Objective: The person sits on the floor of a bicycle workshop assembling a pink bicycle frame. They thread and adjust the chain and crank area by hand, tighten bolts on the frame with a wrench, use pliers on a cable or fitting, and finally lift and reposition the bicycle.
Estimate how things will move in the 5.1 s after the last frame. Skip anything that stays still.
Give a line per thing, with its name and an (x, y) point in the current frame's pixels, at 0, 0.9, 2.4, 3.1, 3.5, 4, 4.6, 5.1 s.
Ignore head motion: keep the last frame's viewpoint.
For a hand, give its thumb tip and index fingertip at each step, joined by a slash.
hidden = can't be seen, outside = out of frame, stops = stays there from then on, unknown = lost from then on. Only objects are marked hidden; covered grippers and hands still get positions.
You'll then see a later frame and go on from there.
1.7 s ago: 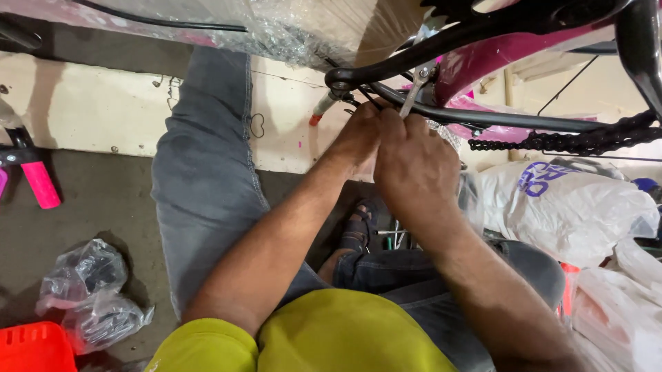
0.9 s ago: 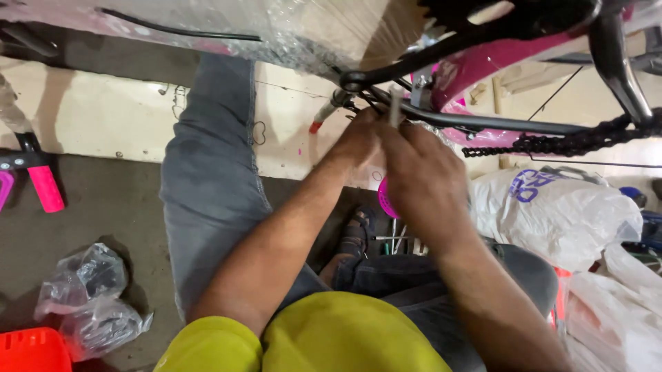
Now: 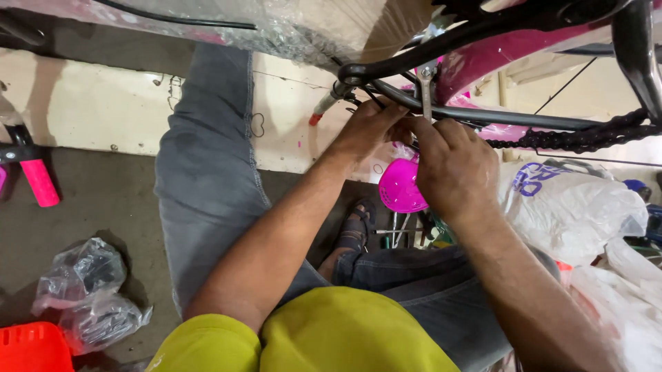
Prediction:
silver open-end wrench: (426, 100) (418, 91) (446, 98) (440, 99) (435, 98) (429, 95) (399, 142) (334, 167)
left hand: (406, 102)/(417, 111) (405, 114)/(409, 119) (414, 104)/(425, 110) (412, 103)/(423, 111) (409, 102)/(418, 114) (404, 103)/(412, 111) (379, 104)/(383, 103) (329, 109)/(332, 105)
right hand: (426, 138)/(408, 127) (398, 128)/(392, 103) (452, 137)/(446, 118) (436, 137)/(416, 124) (422, 140)/(414, 124) (412, 133)/(404, 107) (401, 180)/(397, 160) (335, 183)/(334, 176)

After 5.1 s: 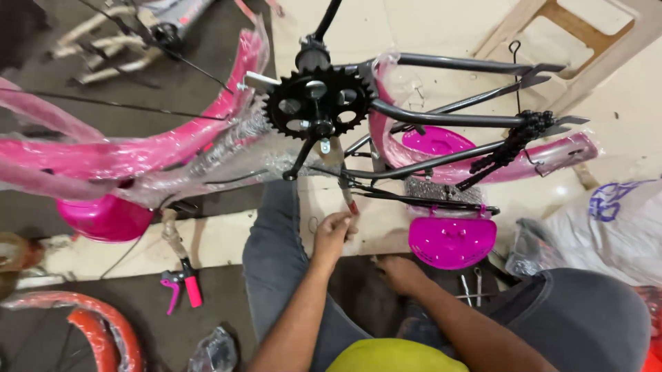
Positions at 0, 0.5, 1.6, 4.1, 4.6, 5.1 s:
silver open-end wrench: (376, 262) (372, 247) hidden hidden hidden (390, 258)
red pliers with dark blue grips: hidden hidden hidden (476, 302) (562, 290) hidden
pink and black bicycle frame: (305, 139) (305, 139) (327, 136) hidden hidden (375, 122)
left hand: (346, 219)/(349, 216) (283, 169)/(292, 156) (301, 5)/(287, 12) unknown
right hand: (380, 275)/(379, 270) (379, 280)/(375, 264) (493, 255)/(490, 237) (481, 305)/(489, 301) (560, 301)/(565, 294) unknown

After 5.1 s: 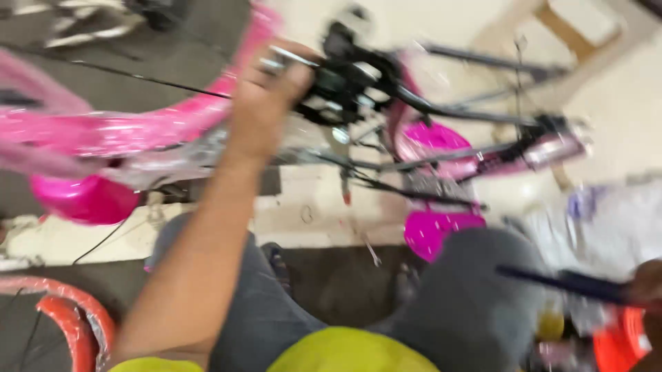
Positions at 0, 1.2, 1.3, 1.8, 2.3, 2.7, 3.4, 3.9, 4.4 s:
red pliers with dark blue grips: hidden (352, 168) (354, 172) (388, 194) (378, 184) (372, 182) (377, 168) (350, 157) (350, 149)
pink and black bicycle frame: (321, 119) (281, 93) (281, 93) (281, 93) (276, 111) (259, 111) (198, 104) stops
left hand: (302, 70)/(301, 55) (334, 187)/(344, 161) (337, 191)/(342, 155) (225, 124)/(228, 115) (260, 92)/(277, 69) (268, 107)/(282, 74) (328, 307)/(327, 288) (329, 296)/(320, 278) (333, 303)/(318, 290)

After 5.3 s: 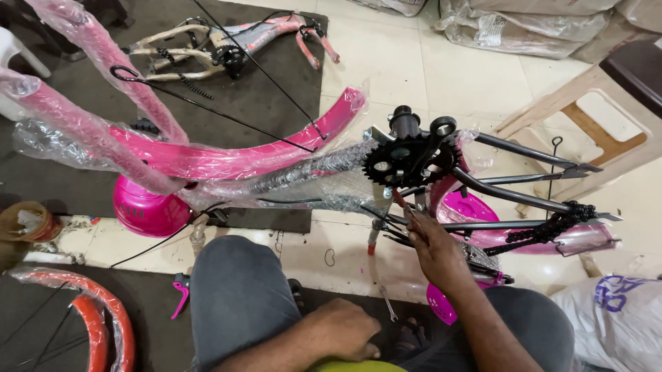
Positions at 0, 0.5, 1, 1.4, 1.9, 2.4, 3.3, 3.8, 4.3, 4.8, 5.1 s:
red pliers with dark blue grips: (408, 214) (407, 217) (421, 222) (412, 221) (411, 219) (411, 213) (397, 224) (398, 224) (400, 226) (418, 230) (425, 227)
left hand: (374, 357)/(363, 340) (375, 351)/(366, 332) (380, 352)/(370, 331) (382, 353)/(371, 332) (383, 352)/(373, 330) (390, 242)/(380, 209) (379, 204)/(383, 188) (383, 204)/(386, 182) stops
right hand: (412, 235)/(412, 214) (405, 233)/(409, 222) (416, 237)/(416, 238) (406, 235)/(408, 232) (402, 233)/(402, 230) (405, 226)/(413, 228) (389, 237)/(391, 229) (388, 237)/(388, 229) (388, 238)/(388, 230) (407, 241)/(405, 253) (417, 238)/(415, 253)

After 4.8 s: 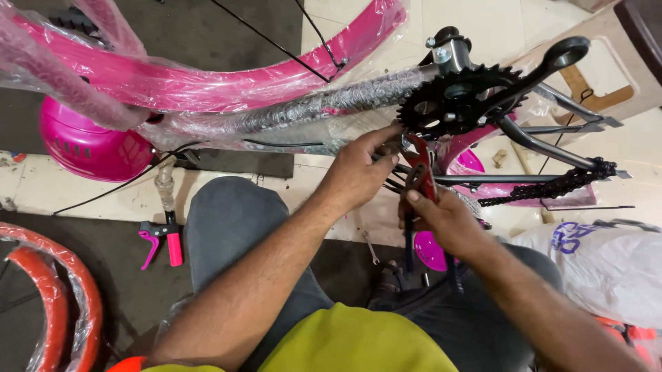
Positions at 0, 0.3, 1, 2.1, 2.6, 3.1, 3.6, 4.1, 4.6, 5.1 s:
red pliers with dark blue grips: (423, 184) (433, 181) (381, 228) (429, 209) (453, 248) (476, 206) (610, 130) outside outside (590, 31)
pink and black bicycle frame: (416, 105) (416, 105) (416, 105) (416, 105) (416, 105) (416, 105) (416, 105) (416, 105) (416, 105) (479, 124)
left hand: (394, 158)/(397, 127) (396, 158)/(397, 126) (406, 154)/(403, 136) (407, 172)/(410, 159) (431, 256)/(436, 247) (491, 235)/(487, 233) (657, 99)/(600, 89) outside outside outside
right hand: (411, 195)/(405, 207) (423, 193)/(417, 209) (376, 238)/(368, 241) (421, 228)/(407, 226) (448, 251)/(438, 233) (490, 221)/(482, 214) (647, 157)/(633, 169) outside outside outside/(630, 18)

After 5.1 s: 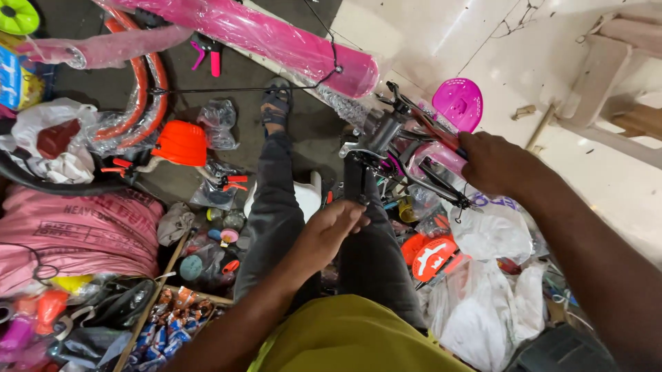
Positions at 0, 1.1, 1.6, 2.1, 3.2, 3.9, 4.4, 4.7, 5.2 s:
red pliers with dark blue grips: (443, 137) (421, 131) (423, 139) stops
pink and black bicycle frame: (378, 129) (381, 125) (386, 129) (376, 128) (366, 130) (349, 125) (348, 125) (350, 128) (344, 126)
left hand: (358, 216)/(364, 217) (371, 202)/(368, 213) (378, 204)/(364, 215) (382, 206)/(375, 215) (386, 212)/(374, 219) (380, 211)/(377, 209) (387, 213)/(382, 212) stops
right hand: (469, 166)/(468, 147) (444, 168)/(445, 153) (438, 163)/(429, 138) (436, 164)/(435, 145) (435, 169)/(434, 145) (436, 180)/(445, 162) (440, 180)/(447, 166) stops

